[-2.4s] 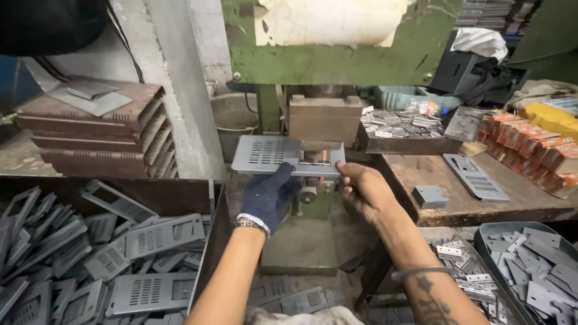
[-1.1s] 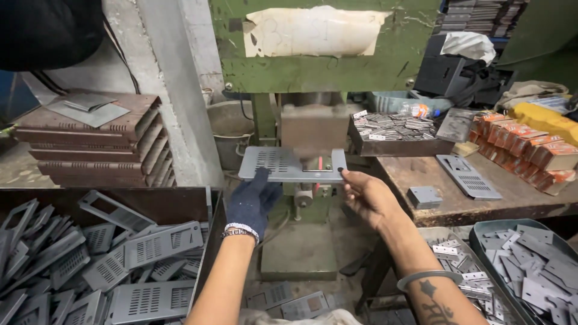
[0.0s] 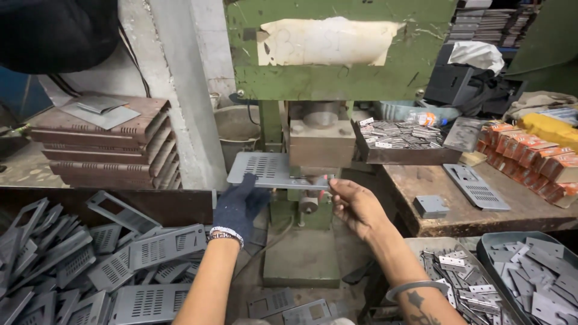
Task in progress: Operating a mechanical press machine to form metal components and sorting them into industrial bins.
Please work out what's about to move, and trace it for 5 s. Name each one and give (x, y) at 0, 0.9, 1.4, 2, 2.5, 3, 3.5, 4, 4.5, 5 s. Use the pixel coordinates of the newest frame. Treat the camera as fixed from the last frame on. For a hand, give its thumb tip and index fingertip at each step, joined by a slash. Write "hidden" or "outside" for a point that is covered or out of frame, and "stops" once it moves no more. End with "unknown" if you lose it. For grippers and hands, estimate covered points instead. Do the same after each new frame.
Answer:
gray vented metal panel: (282, 172) (277, 273) (300, 262) (330, 249) (336, 238) (339, 237) (341, 234) (341, 233) (349, 223) (352, 214)
small gray metal cover plate: (432, 203) (432, 203) (439, 199) (355, 219) (337, 254) (337, 253) (338, 251) (338, 249) (347, 239) (351, 232)
left hand: (248, 176)/(253, 174) (232, 248)/(236, 242) unknown
right hand: (335, 182)/(332, 183) (432, 205)/(456, 201) (428, 209)/(452, 208) (355, 242)/(367, 208) (358, 241)/(365, 231) (354, 243)/(354, 240) (356, 244)/(356, 240) (357, 243)/(356, 239) (367, 231)/(365, 228) (370, 222)/(368, 219)

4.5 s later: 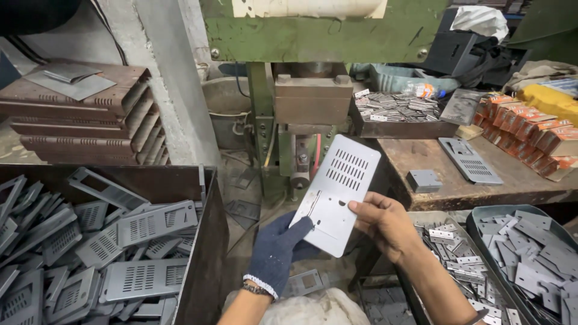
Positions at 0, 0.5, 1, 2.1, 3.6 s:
gray vented metal panel: (336, 196) (338, 187) (316, 157) (313, 152) (311, 154)
small gray metal cover plate: (331, 213) (335, 206) (317, 166) (314, 159) (316, 155)
left hand: (305, 221)/(312, 215) (310, 213)/(314, 206) (296, 174)/(299, 168) (301, 179)/(297, 163) (302, 170)/(299, 161)
right hand: (353, 204)/(352, 201) (357, 195)/(356, 192) (335, 152)/(341, 156) (331, 145)/(334, 149) (342, 140)/(339, 138)

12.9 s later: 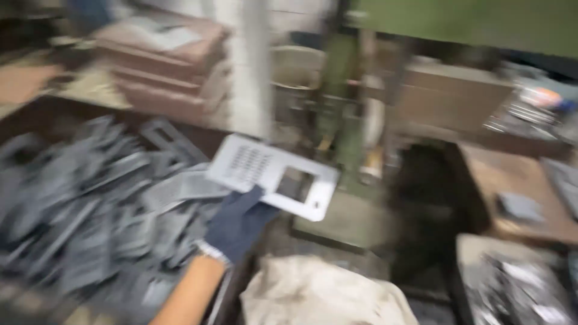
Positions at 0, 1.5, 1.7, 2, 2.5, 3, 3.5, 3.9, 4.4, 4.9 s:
gray vented metal panel: (273, 177) (263, 180) (271, 178) (290, 203) (287, 209) (373, 209) (372, 197) (369, 201) (372, 206) (362, 200)
small metal hinge: hidden hidden hidden hidden (510, 302) (457, 241) (410, 225) (403, 224) (394, 242) (384, 216)
left hand: (259, 189)/(259, 166) (263, 202)/(254, 199) (277, 204)/(269, 201) (280, 224)/(271, 224) (278, 215)/(279, 204) (364, 229)/(367, 212) (368, 223)/(370, 206) (368, 227)/(370, 209) (368, 230)/(370, 212) (352, 218)/(349, 204)

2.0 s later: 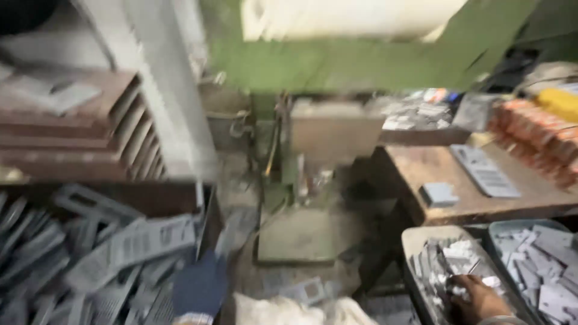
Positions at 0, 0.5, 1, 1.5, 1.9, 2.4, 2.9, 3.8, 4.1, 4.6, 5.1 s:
gray vented metal panel: (232, 235) (223, 246) (306, 228) (302, 217) (300, 221) (304, 225) (293, 221) (294, 228) (293, 228) (291, 223) (291, 216)
small metal hinge: hidden (450, 277) (384, 242) (341, 237) (335, 237) (330, 256) (317, 233) (327, 243) (326, 241) (324, 235) (324, 228)
left hand: (223, 259)/(215, 261) (213, 255)/(215, 241) (299, 251)/(302, 232) (302, 245)/(303, 225) (302, 249)/(303, 229) (303, 251)/(305, 231) (286, 243)/(283, 227) (288, 252)/(291, 242) (286, 253)/(290, 242) (283, 247)/(287, 237) (282, 240)/(286, 229)
right hand: (449, 294)/(451, 275) (445, 290)/(450, 271) (386, 246)/(383, 235) (354, 251)/(339, 234) (344, 245)/(336, 235) (329, 264)/(330, 257) (348, 260)/(340, 252) (365, 256)/(356, 248) (364, 253)/(354, 243) (363, 245)/(352, 238) (364, 237)/(352, 228)

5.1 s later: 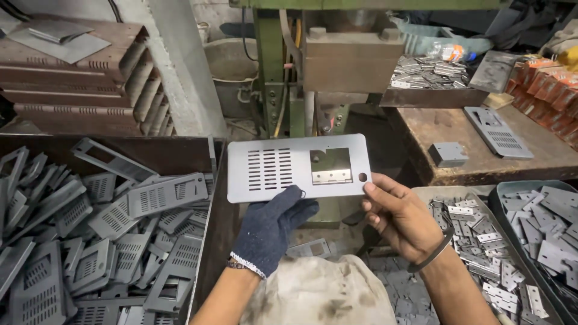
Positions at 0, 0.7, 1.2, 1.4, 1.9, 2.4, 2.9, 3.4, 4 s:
gray vented metal panel: (299, 168) (296, 151) (299, 140) (301, 135) (297, 117) (296, 119) (305, 116) (309, 118) (282, 117)
small metal hinge: (331, 177) (329, 158) (331, 146) (334, 141) (327, 119) (327, 122) (333, 117) (339, 120) (308, 120)
left hand: (291, 189)/(294, 180) (290, 171)/(293, 166) (292, 160)/(293, 152) (293, 155)/(294, 149) (292, 128)/(291, 125) (288, 128)/(289, 125) (271, 128)/(269, 125) (275, 130)/(274, 129) (256, 144)/(256, 128)
right hand: (370, 186)/(359, 179) (366, 167)/(355, 165) (368, 155)/(357, 154) (371, 149)/(361, 147) (361, 126)/(360, 128) (361, 124)/(359, 127) (371, 127)/(368, 129) (376, 127)/(373, 129) (349, 128)/(346, 130)

